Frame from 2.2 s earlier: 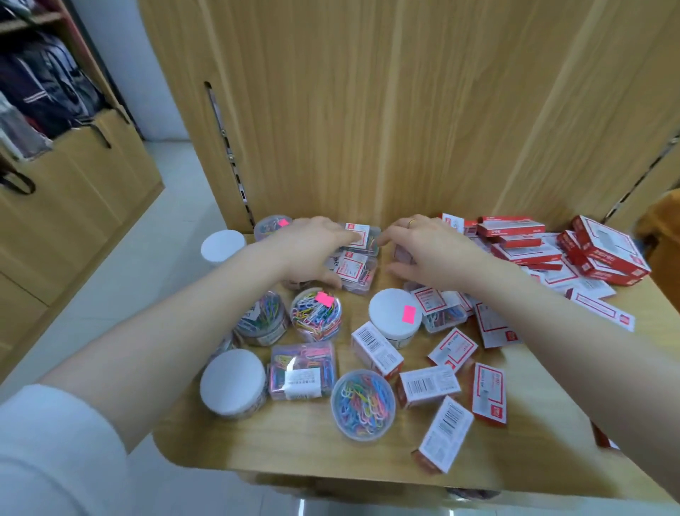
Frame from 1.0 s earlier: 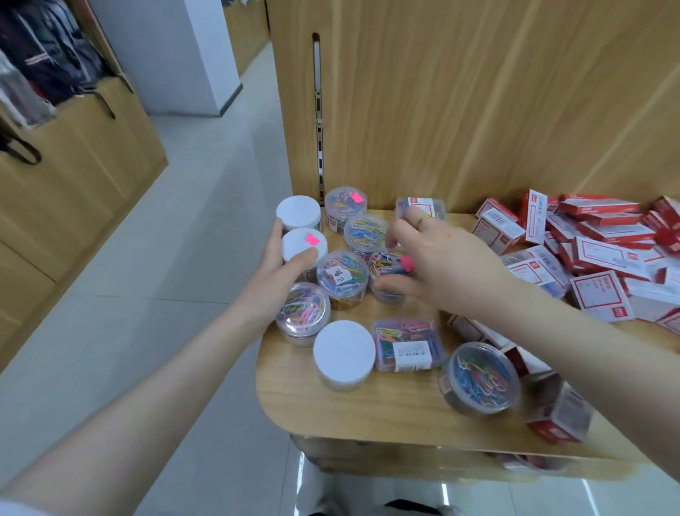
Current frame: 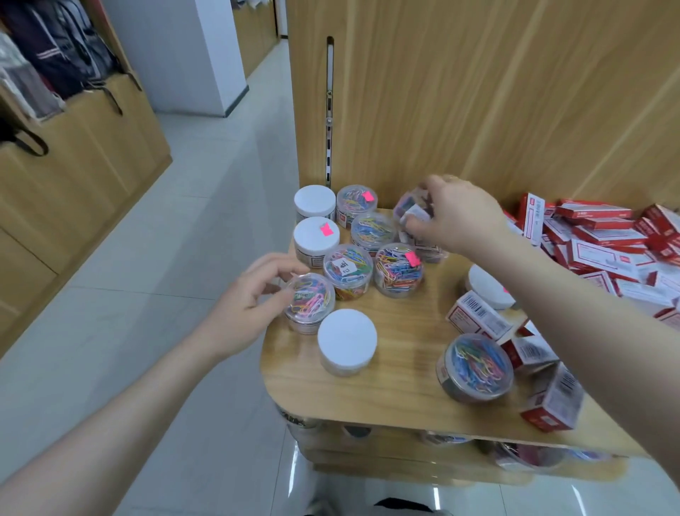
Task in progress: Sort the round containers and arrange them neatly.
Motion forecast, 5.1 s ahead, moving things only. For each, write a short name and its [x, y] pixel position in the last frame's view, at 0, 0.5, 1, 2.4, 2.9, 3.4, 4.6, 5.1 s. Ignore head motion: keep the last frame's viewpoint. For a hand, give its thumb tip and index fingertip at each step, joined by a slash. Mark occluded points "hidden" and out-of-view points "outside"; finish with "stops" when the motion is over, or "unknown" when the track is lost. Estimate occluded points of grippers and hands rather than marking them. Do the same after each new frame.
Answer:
clear rectangular paper clip case with barcode: [415, 211] [431, 219] stops
round jar with plain white lid: [346, 340] [356, 350] [351, 297] [312, 287] stops
clear round tub of pink paper clips: [308, 300] [327, 302] [322, 313] hidden [374, 312] stops
clear round tub of blue and multicolored paper clips: [476, 368] [476, 368] [476, 368] [418, 314] [421, 316] stops
white-lidded round jar with pink sticker: [489, 286] [489, 286] [489, 286] [493, 290] [515, 238] [369, 240] [308, 235] [308, 235]
thick red and white barcode box: [479, 318] [479, 318] [479, 318] [479, 318] [484, 328] [347, 275] [492, 203] [496, 185]
left hand: [297, 289]/[316, 273] [324, 331]/[334, 282] [306, 310]/[334, 267] [412, 305]/[409, 279] [482, 342]/[484, 311] [339, 269]/[334, 260] [500, 203]/[489, 190] [502, 184]/[492, 170]
right hand: [408, 212]/[421, 189] [358, 387]/[350, 324] [335, 329]/[340, 274] [494, 302]/[454, 268] [508, 233]/[509, 207] [359, 252]/[355, 214] [545, 210]/[527, 208] [504, 214]/[500, 211]

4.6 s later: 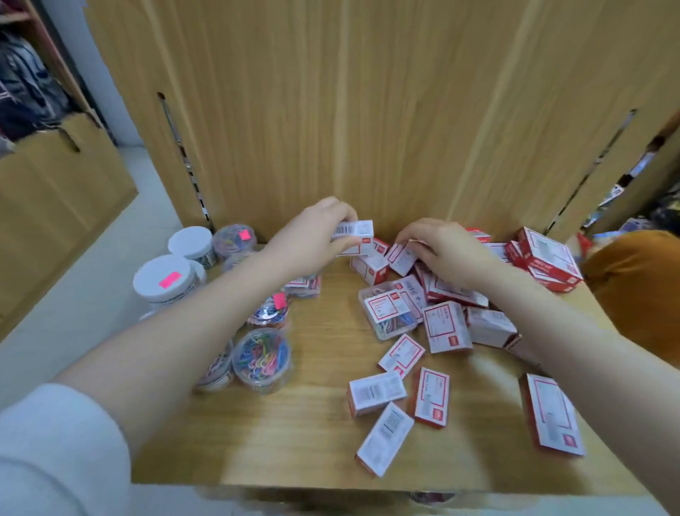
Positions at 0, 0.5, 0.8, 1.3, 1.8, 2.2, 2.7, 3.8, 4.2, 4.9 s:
clear rectangular paper clip case with red label: [388, 310] [388, 310] [388, 310] [388, 310] [388, 310] [391, 317] [298, 238] stops
thick red and white barcode box: [354, 237] [345, 222] [343, 263] [353, 282] [354, 276] [359, 271] stops
thick red and white barcode box: [376, 393] [376, 393] [376, 393] [376, 393] [376, 393] [376, 393] [376, 393] [363, 352] [342, 296] [342, 296]
thick red and white barcode box: [385, 438] [385, 438] [385, 438] [385, 438] [385, 438] [385, 438] [385, 438] [385, 438] [389, 436] [371, 303]
small red and white staple box: [402, 355] [402, 355] [402, 355] [402, 355] [402, 355] [402, 355] [402, 355] [401, 329] [397, 331] [405, 320]
small red and white carton: hidden [372, 242] [369, 234] [387, 214] [370, 241] stops
left hand: [359, 237]/[353, 224] [348, 221]/[341, 207] [345, 269]/[339, 249] [353, 278]/[348, 255] [355, 274]/[355, 251] [340, 226]/[336, 221] [257, 253]/[260, 252] [372, 353]/[377, 321] [421, 477]/[402, 390] [377, 309]/[360, 269]
right hand: [409, 240]/[398, 238] [382, 244]/[385, 240] [381, 231]/[376, 225] [402, 213]/[397, 210] [407, 295]/[398, 279] [394, 338]/[376, 295] [287, 253]/[304, 224] [405, 329]/[404, 309] [408, 327]/[416, 321] [446, 359]/[435, 308]

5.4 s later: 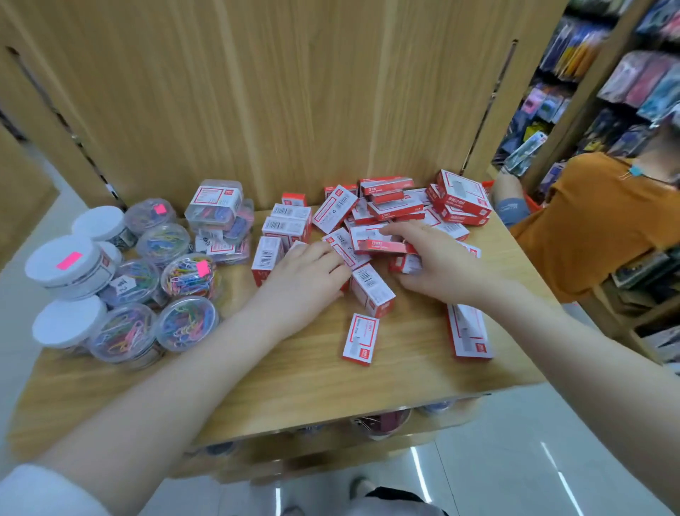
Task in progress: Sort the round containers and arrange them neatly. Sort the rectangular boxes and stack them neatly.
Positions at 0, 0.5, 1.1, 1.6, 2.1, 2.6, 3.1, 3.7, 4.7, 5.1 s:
small red and white staple box: [342, 267] [352, 264] [351, 260] [351, 260] [351, 264] [387, 271] [406, 289] [394, 302] [389, 294] [370, 313]
small red and white staple box: [361, 338] [361, 338] [361, 338] [361, 338] [361, 338] [364, 337] [357, 304] [403, 328] [373, 308] [373, 308]
thick red and white barcode box: [372, 289] [372, 289] [321, 270] [268, 292] [261, 295] [253, 299] stops
thick red and white barcode box: hidden hidden [411, 266] [303, 310] [311, 304] [284, 300] stops
thick red and white barcode box: [461, 277] [461, 277] [461, 277] [461, 277] hidden hidden hidden [467, 275] [315, 326] [263, 332]
flat red and white staple box: [379, 239] [417, 210] [392, 246] stops
left hand: [333, 304]/[335, 283] [349, 254]/[350, 243] [337, 272]/[318, 244] [261, 290]/[261, 283] [310, 312]/[302, 288] [389, 345]/[359, 299] [351, 298]/[374, 291] [428, 330]/[400, 261] [329, 332]/[318, 302] [335, 336]/[346, 300]
right hand: [397, 273]/[381, 230] [400, 235]/[403, 206] [402, 267]/[394, 237] [307, 321]/[304, 303] [353, 281]/[340, 252] [391, 296]/[376, 261] [414, 321]/[393, 266] [460, 286]/[453, 262] [383, 305]/[347, 267] [399, 323]/[380, 284]

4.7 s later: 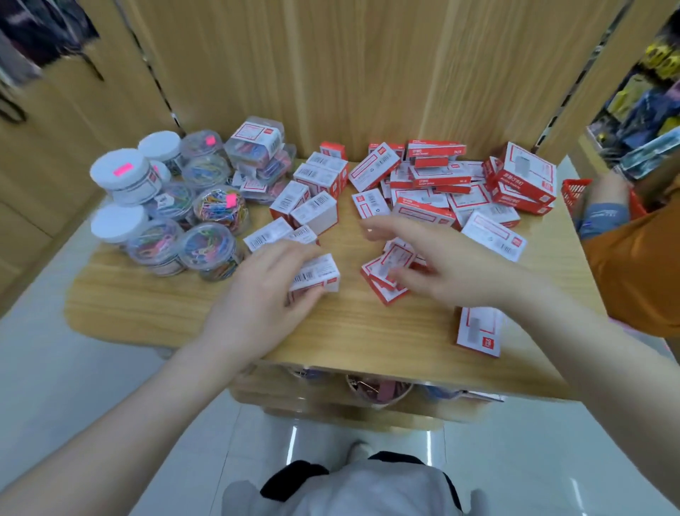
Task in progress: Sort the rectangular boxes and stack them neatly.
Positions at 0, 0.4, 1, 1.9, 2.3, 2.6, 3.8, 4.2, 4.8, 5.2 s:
small red and white staple box: [395, 262] [374, 277] [424, 281] [418, 284] stops
flat red and white staple box: [480, 330] [478, 318] [476, 302] [478, 312] stops
thick red and white barcode box: [313, 276] [263, 269] [282, 273] stops
large red and white staple box: [529, 171] [529, 171] [529, 171] [529, 171] [532, 170] [530, 168] [559, 190] [532, 186] [550, 180] [550, 180]
bunch of flat red staple boxes: [436, 152] [436, 152] [436, 152] [436, 152] [436, 152] [436, 152] [436, 152] [436, 152] [425, 142] [418, 147]
flat red and white staple box: [424, 212] [424, 212] [424, 212] [432, 208] [436, 218] [430, 218] hidden [411, 242] stops
left hand: [322, 283]/[320, 252] [330, 290]/[350, 257] [414, 290]/[429, 259] [459, 264]/[456, 242] [441, 233]/[420, 168] [441, 230]/[412, 174] [450, 236]/[450, 186] [457, 218]/[448, 176] [337, 147]/[351, 128] [272, 143]/[295, 131]
right hand: [387, 271]/[359, 224] [400, 294]/[393, 250] [461, 322]/[482, 269] [508, 214]/[496, 216] [517, 200]/[516, 157] [517, 197]/[507, 163] [565, 176]/[561, 186] [542, 173]/[543, 178] [422, 152]/[429, 117] [406, 154]/[411, 130]

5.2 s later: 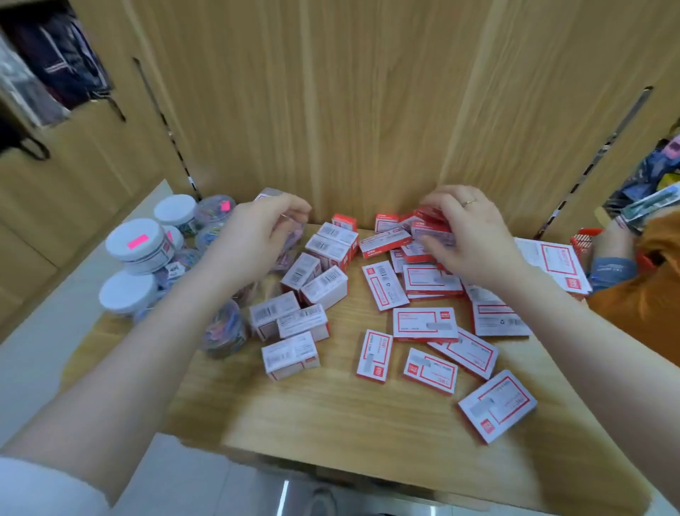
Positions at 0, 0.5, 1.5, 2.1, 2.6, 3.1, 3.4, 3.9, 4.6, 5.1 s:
large red and white staple box: hidden hidden [496, 280] [486, 278] [552, 259] [526, 253] [549, 249] stops
bunch of flat red staple boxes: [430, 226] [450, 234] hidden hidden hidden hidden hidden hidden hidden hidden
small red and white staple box: [390, 222] [390, 222] [402, 214] [432, 216] [450, 237] [430, 226] [402, 216] [434, 225] [390, 222] [396, 224]
left hand: [287, 220]/[310, 209] [333, 263]/[342, 244] [385, 203]/[390, 195] [419, 209]/[424, 201] [442, 227]/[446, 217] [419, 218]/[423, 210] [393, 209]/[400, 202] [408, 243]/[429, 221] [352, 235]/[366, 227] [376, 224]/[398, 218]
right hand: [418, 233]/[423, 207] [434, 295]/[430, 250] [495, 298]/[480, 246] [481, 295]/[485, 252] [571, 228]/[565, 229] [504, 265]/[519, 230] [481, 212]/[475, 196] [469, 217]/[455, 219] [409, 265]/[393, 258] [459, 233]/[439, 228]

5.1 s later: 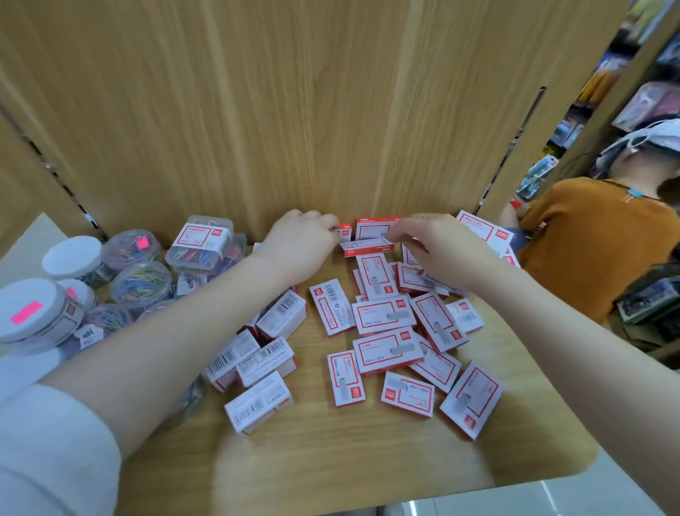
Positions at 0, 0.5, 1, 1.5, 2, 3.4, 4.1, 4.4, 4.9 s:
small red and white staple box: [408, 394] [408, 394] [408, 394] [411, 395] [408, 381] [333, 250] stops
small red and white staple box: [345, 378] [345, 378] [346, 378] [347, 377] [396, 407] [319, 251] stops
flat red and white staple box: [473, 399] [473, 399] [473, 399] [457, 413] hidden [482, 415] stops
left hand: [324, 237]/[344, 227] [346, 247]/[366, 241] [385, 382]/[379, 327] [373, 390]/[327, 340] [425, 414]/[392, 342] [330, 266]/[339, 217] [318, 254]/[360, 211] [397, 313]/[384, 278] [419, 328]/[387, 289]
right hand: [408, 235]/[387, 232] [389, 366]/[369, 303] [434, 364]/[428, 365] [413, 414]/[406, 364] [401, 404]/[411, 377] [378, 316]/[357, 287] [439, 296]/[426, 284] [473, 295]/[460, 275] [484, 305]/[464, 279]

